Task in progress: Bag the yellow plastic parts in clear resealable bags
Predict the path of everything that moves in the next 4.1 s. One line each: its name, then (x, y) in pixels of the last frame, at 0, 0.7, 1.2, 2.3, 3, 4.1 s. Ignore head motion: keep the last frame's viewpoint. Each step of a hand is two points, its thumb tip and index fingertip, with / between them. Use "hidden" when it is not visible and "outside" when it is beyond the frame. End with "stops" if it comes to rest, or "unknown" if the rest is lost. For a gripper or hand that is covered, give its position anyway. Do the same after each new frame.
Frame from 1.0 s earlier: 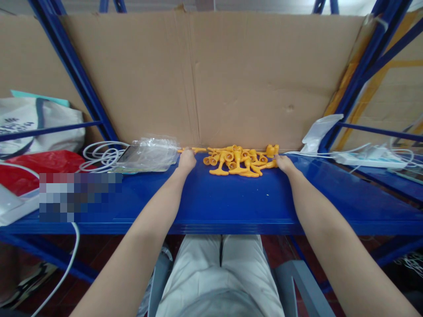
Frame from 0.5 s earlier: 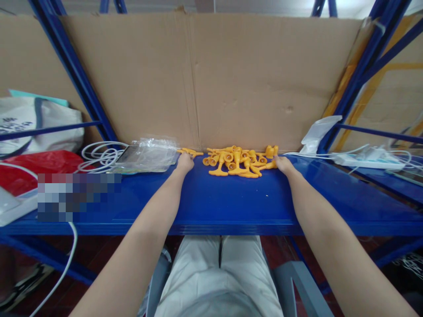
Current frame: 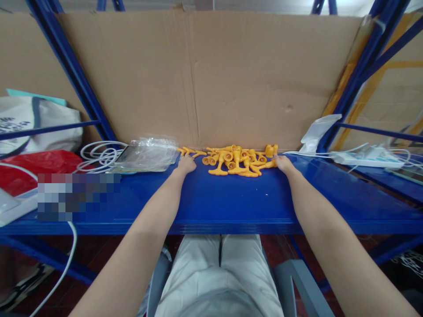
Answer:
yellow T-shaped corkscrew handle: hidden hidden hidden (211, 150) (213, 151) (210, 167)
yellow plastic corkscrew cap: hidden hidden hidden (227, 152) (230, 152) (247, 147)
left hand: (192, 162)/(194, 160) (195, 161)/(197, 158) (205, 156)/(209, 154) (217, 155)/(221, 155) (221, 157)/(222, 157) (226, 164)/(222, 168)
right hand: (272, 153)/(270, 158) (269, 153)/(267, 157) (258, 160)/(257, 159) (226, 155)/(226, 150) (236, 154)/(229, 149) (252, 147)/(242, 143)

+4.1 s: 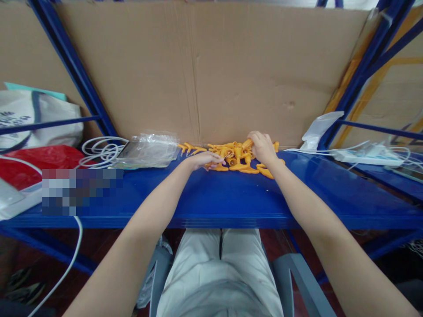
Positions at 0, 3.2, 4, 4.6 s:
yellow T-shaped corkscrew handle: (211, 163) (201, 149) stops
yellow plastic corkscrew cap: (248, 144) hidden (278, 149) (278, 149)
yellow T-shaped corkscrew handle: hidden (263, 164) (263, 164) (263, 156)
yellow plastic corkscrew cap: hidden (256, 154) (256, 154) (260, 142)
left hand: (227, 161)/(223, 165) (197, 155)/(197, 150) (200, 158)/(200, 154) (203, 150)/(206, 145)

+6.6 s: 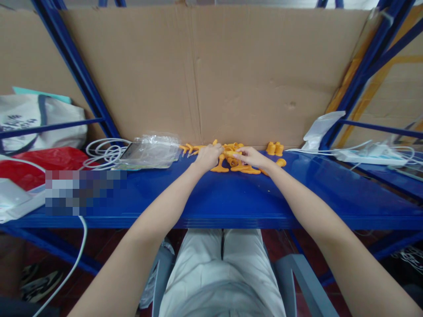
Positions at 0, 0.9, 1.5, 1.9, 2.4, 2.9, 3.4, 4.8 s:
yellow T-shaped corkscrew handle: (217, 146) (218, 158) (215, 163) (211, 163) (210, 161) (210, 158) (210, 158) (201, 150)
yellow plastic corkscrew cap: (231, 154) (230, 155) (231, 153) (228, 157) (227, 154) (227, 151) (228, 151) (273, 152)
left hand: (215, 154)/(221, 154) (222, 164)/(221, 166) (228, 163)/(230, 166) (227, 158)/(224, 163) (225, 157)/(223, 162) (222, 151)/(223, 158) (222, 152)/(223, 159) (205, 142)/(205, 138)
right hand: (230, 154)/(235, 160) (236, 152)/(230, 150) (239, 149)/(233, 149) (230, 160)/(225, 154) (230, 155)/(226, 155) (235, 148)/(228, 149) (233, 151)/(228, 150) (274, 151)/(276, 149)

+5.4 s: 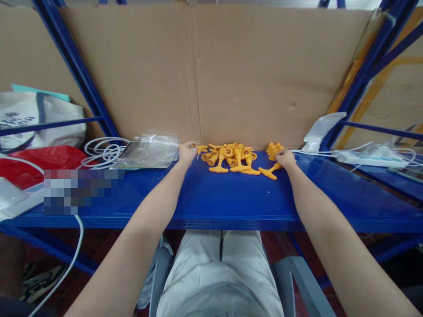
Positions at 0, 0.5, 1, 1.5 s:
yellow plastic corkscrew cap: (273, 155) (267, 151) (264, 150) (264, 149)
right hand: (275, 156)/(274, 155) (267, 156)/(265, 157) (266, 156)/(261, 152) (265, 156)/(258, 154)

